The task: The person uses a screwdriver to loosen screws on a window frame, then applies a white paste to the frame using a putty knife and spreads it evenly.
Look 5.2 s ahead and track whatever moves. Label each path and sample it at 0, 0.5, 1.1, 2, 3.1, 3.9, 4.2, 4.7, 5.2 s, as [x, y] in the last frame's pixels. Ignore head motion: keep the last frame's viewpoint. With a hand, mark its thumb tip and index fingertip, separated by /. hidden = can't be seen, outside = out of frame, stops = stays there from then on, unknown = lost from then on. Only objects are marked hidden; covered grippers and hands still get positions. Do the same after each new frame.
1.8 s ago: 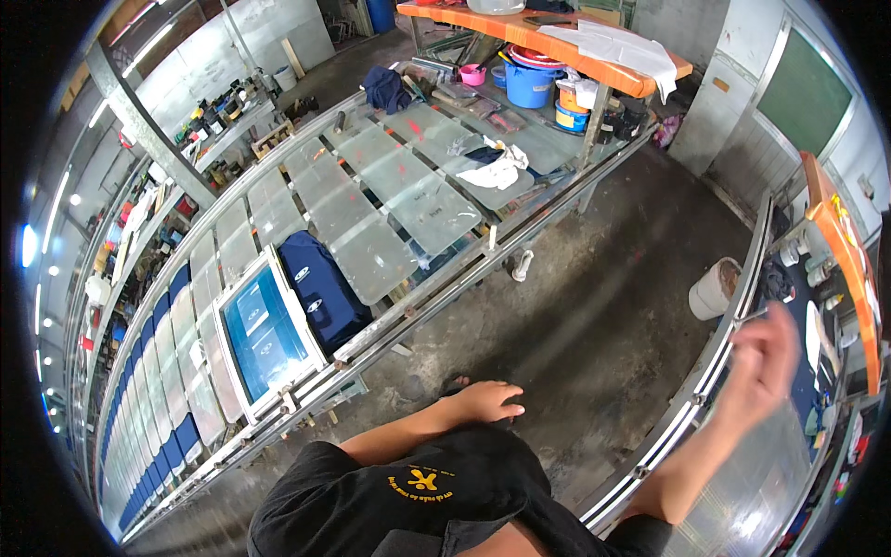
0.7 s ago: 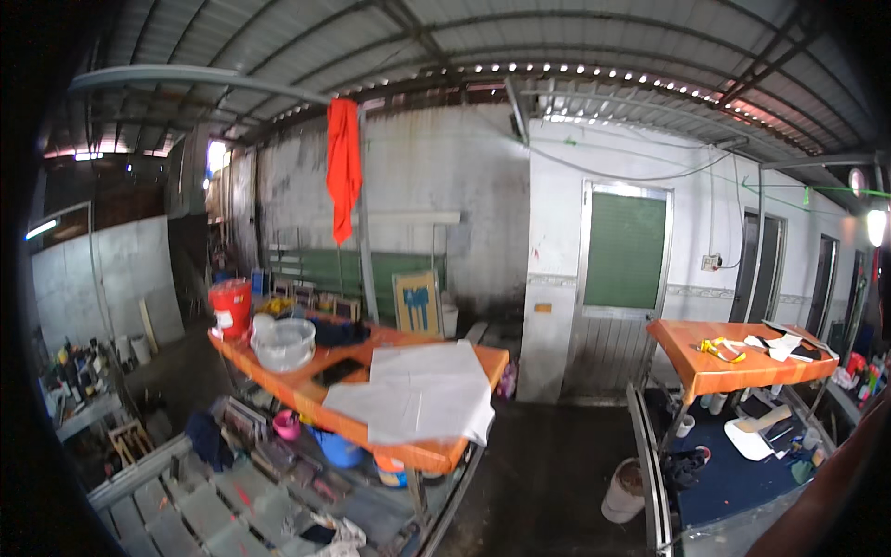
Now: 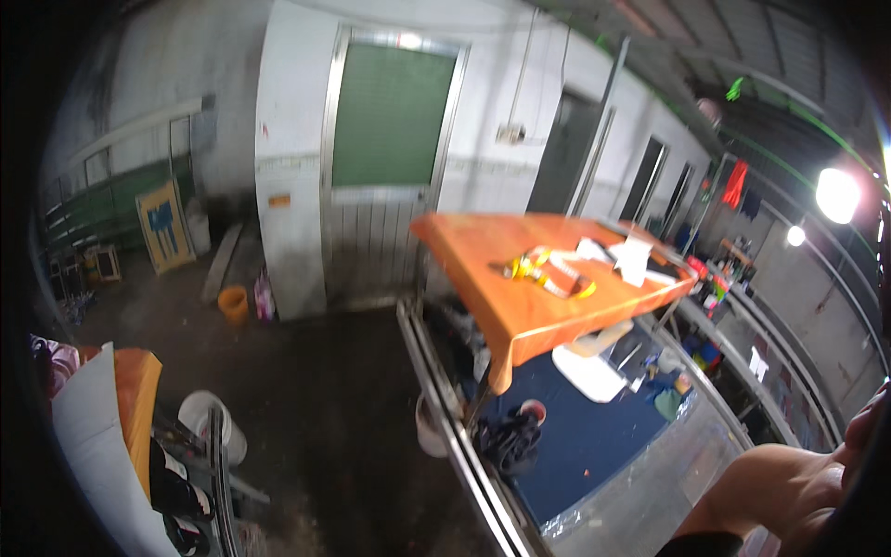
screwdriver with orange handle: hidden hidden hidden hidden [709, 316] [709, 316] [709, 316] [707, 317] [633, 270]
metal screwdriver shaft: hidden hidden hidden hidden hidden [712, 315] [712, 315] [714, 311] [646, 274]
left hand: [376, 502]/[371, 499] [307, 469]/[304, 479] [335, 294]/[334, 298] [362, 267]/[353, 269] [499, 256]/[490, 259] [617, 276]/[615, 279] [588, 274]/[582, 276] [619, 282]/[615, 284] [610, 292]/[606, 289]
right hand: [693, 480]/[748, 406] [431, 294]/[463, 249] [343, 355]/[350, 362] [416, 286]/[414, 292] [572, 240]/[574, 244] [664, 294]/[665, 299] [701, 322]/[708, 326] [704, 321]/[706, 325] [631, 274]/[629, 277]

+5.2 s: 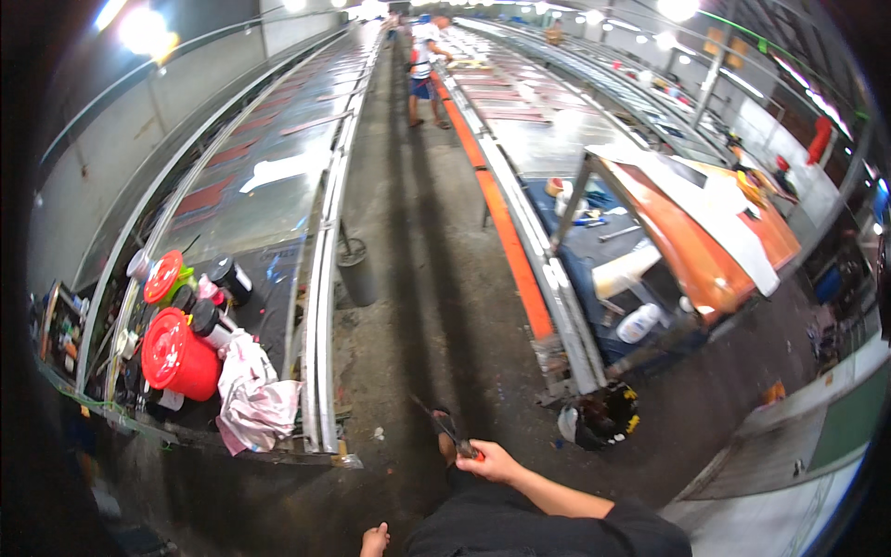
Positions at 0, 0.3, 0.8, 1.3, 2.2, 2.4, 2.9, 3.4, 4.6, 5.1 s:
screwdriver with orange handle: [471, 451] [559, 507] [703, 500] [752, 474] [806, 370] [815, 344] [804, 278] [778, 241] [711, 163] [684, 137]
metal screwdriver shaft: [436, 421] [527, 487] [703, 477] [759, 444] [806, 310] [807, 301] [795, 269] [774, 239] [704, 158] [677, 132]
left hand: [384, 523]/[388, 534] [480, 465]/[485, 461] [680, 452]/[677, 454] [749, 424]/[746, 428] [795, 317]/[793, 320] [797, 308]/[795, 312] [788, 280]/[787, 281] [767, 249]/[764, 250] [699, 165]/[698, 165] [674, 138]/[672, 139]
right hand: [456, 461]/[459, 459] [545, 517]/[547, 500] [688, 504]/[689, 495] [743, 477]/[739, 475] [800, 368]/[796, 371] [810, 349]/[807, 348] [800, 285]/[798, 283] [776, 249]/[772, 246] [710, 170]/[707, 170] [684, 143]/[680, 143]

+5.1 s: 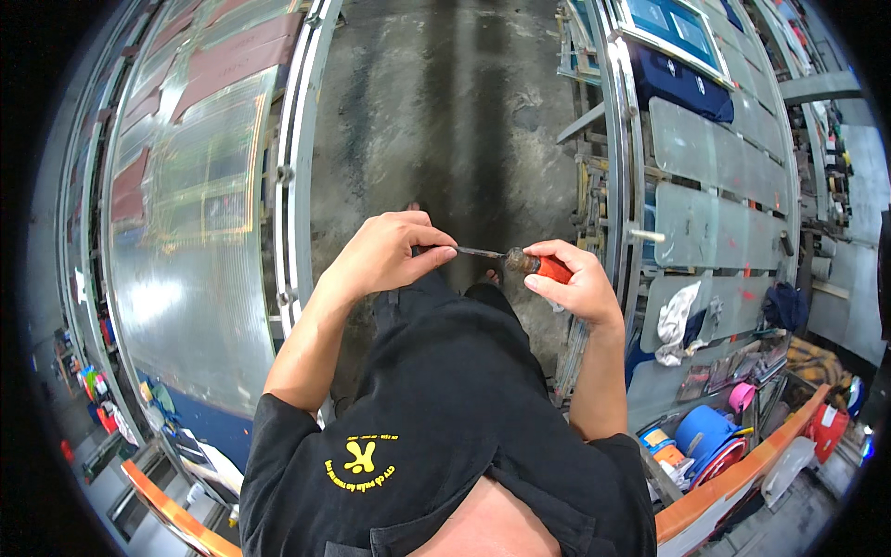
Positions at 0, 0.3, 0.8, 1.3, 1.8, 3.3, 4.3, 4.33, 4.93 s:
screwdriver with orange handle: [543, 266] [516, 151] [512, 74] [599, 15] outside [693, 67] [686, 59] [679, 52] outside
metal screwdriver shaft: [473, 251] [450, 127] [475, 48] outside outside [723, 79] [718, 71] [717, 69] [616, 15]
aluminium frame with blue printing screen: [674, 28] [674, 28] [674, 28] [674, 28] [674, 28] [664, 23] [671, 17] [670, 15] [670, 8]
left hand: [449, 256]/[451, 245] [425, 120]/[429, 118] [463, 36]/[461, 41] outside outside [631, 20]/[643, 26] outside outside outside
right hand: [529, 282]/[530, 254] [500, 161]/[504, 143] [507, 69]/[502, 77] [592, 7]/[593, 12] outside [690, 62]/[689, 69] [683, 54]/[690, 62] [678, 48]/[684, 56] outside/[585, 1]

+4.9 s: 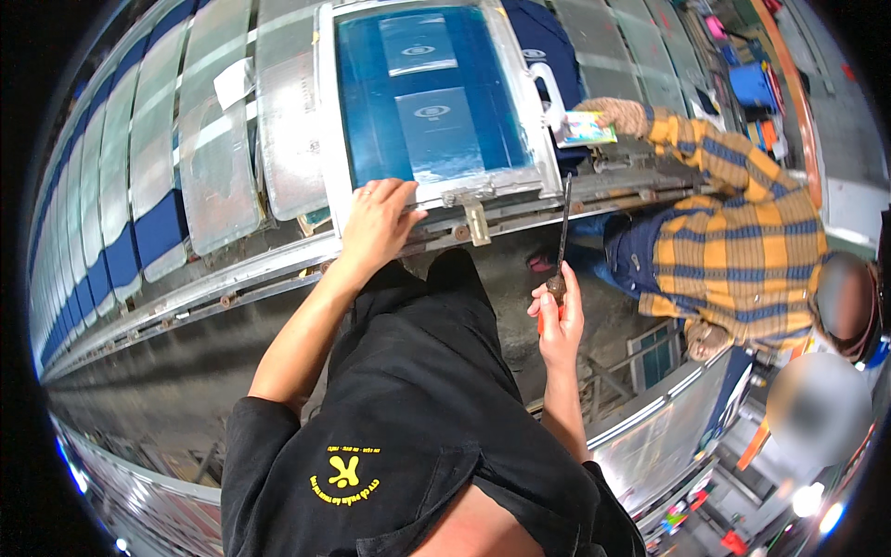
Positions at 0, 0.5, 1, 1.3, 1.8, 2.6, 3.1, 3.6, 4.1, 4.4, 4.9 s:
screwdriver with orange handle: [550, 299] [554, 332] [561, 313] [561, 316] [561, 315] [553, 325] [545, 315] [521, 351] [405, 364] [394, 365] [394, 363]
metal screwdriver shaft: [565, 223] [550, 264] [543, 253] [542, 256] [543, 255] [538, 259] [534, 261] [490, 310] [379, 307] [375, 308] [373, 298]
aluminium frame with blue printing screen: [429, 95] [445, 110] [447, 117] [445, 117] [446, 117] [419, 115] [429, 120] [427, 120] [423, 149] [428, 163] [428, 170]
left hand: [421, 216]/[415, 187] [436, 227]/[423, 188] [531, 215]/[522, 169] [527, 214]/[523, 171] [527, 213]/[522, 171] [538, 221]/[535, 186] [527, 222]/[522, 181] [398, 167]/[375, 139] [345, 188]/[338, 194] stops
right hand: [547, 294]/[561, 266] [546, 329]/[554, 303] [552, 310]/[555, 285] [551, 312]/[555, 285] [550, 307]/[556, 281] [554, 304]/[557, 279] [538, 313]/[542, 288] [506, 347]/[507, 324] [394, 360]/[397, 338] [384, 360]/[389, 339] [381, 354]/[388, 332]

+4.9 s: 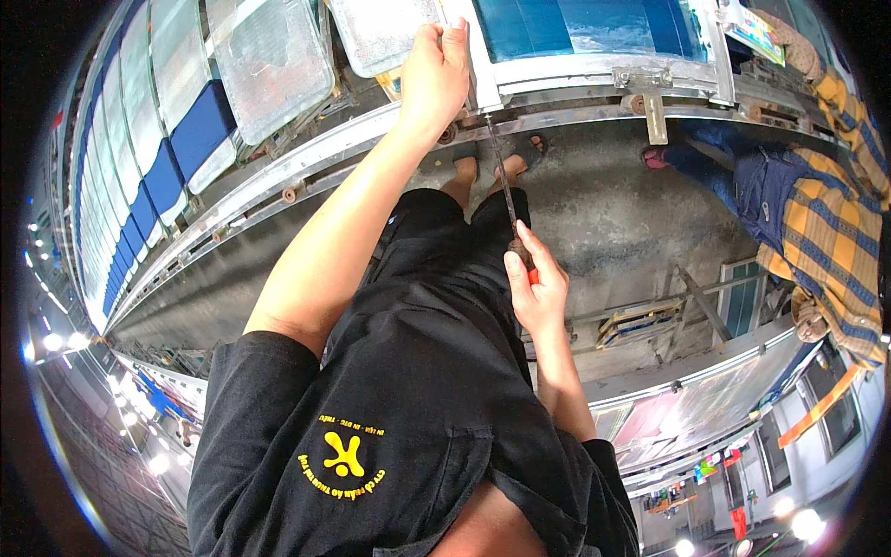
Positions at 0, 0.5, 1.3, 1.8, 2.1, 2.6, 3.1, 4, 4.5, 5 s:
screwdriver with orange handle: [526, 267] [526, 267] [526, 269] [518, 272] [523, 262] [513, 266] [665, 293] outside [738, 1] outside
metal screwdriver shaft: [503, 177] [500, 176] [500, 177] [498, 176] [499, 176] [498, 177] [738, 209] hidden hidden hidden
aluminium frame with blue printing screen: [588, 17] [592, 19] [592, 22] [591, 25] [590, 23] [593, 22] outside outside outside outside
left hand: [465, 24]/[453, 43] [465, 24]/[453, 41] [463, 25]/[453, 41] [462, 24]/[451, 41] [464, 24]/[450, 46] [462, 25]/[451, 46] [467, 32]/[457, 42] outside outside [663, 31]/outside
right hand: [510, 254]/[521, 225] [508, 252]/[520, 223] [508, 256]/[520, 226] [501, 256]/[516, 224] [505, 251]/[519, 221] [511, 251]/[512, 220] [647, 262]/[668, 246] outside outside outside

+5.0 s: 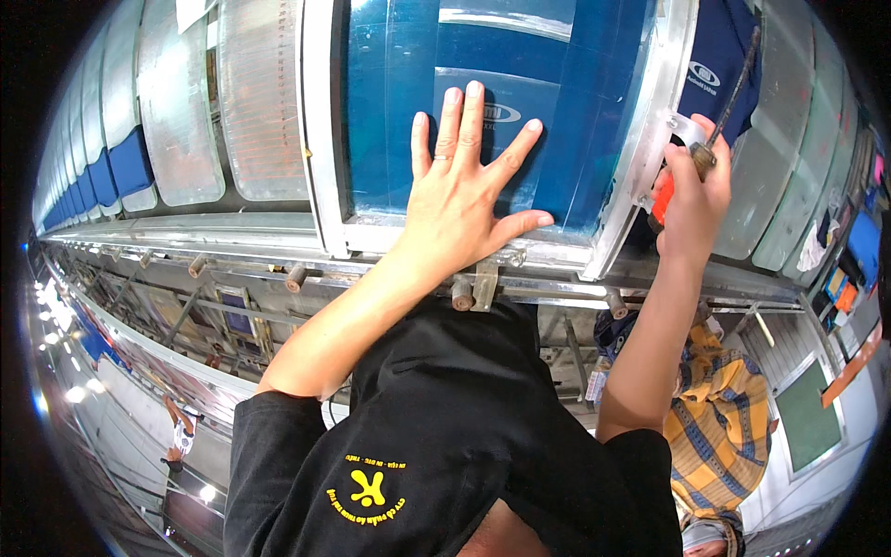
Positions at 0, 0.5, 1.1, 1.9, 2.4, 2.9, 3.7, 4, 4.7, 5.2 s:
screwdriver with orange handle: [678, 180] [684, 187] [682, 185] [681, 185] [679, 183] [674, 169] [691, 167] [685, 158] [590, 369] [500, 389]
metal screwdriver shaft: [737, 86] [740, 95] [742, 93] [741, 97] [742, 92] [734, 82] [764, 115] [761, 112] [668, 306] [522, 335]
aluminium frame with blue printing screen: [498, 72] [499, 72] [497, 73] [495, 74] [496, 71] [501, 58] [467, 54] [457, 59] [457, 126] [463, 153]
left hand: [543, 216]/[536, 129] [532, 214]/[505, 122] [531, 215]/[506, 127] [547, 222]/[538, 137] [515, 213]/[492, 126] [452, 259]/[445, 187] [399, 284]/[395, 248] [388, 282]/[384, 248] [441, 301]/[447, 251] [566, 274]/[592, 258]
right hand: [675, 144]/[691, 120] [679, 146]/[695, 120] [682, 143]/[696, 121] [677, 147]/[694, 120] [676, 147]/[695, 120] [672, 138]/[690, 113] [699, 134]/[710, 111] [696, 129]/[707, 105] [593, 352]/[625, 321] [491, 378]/[518, 362]

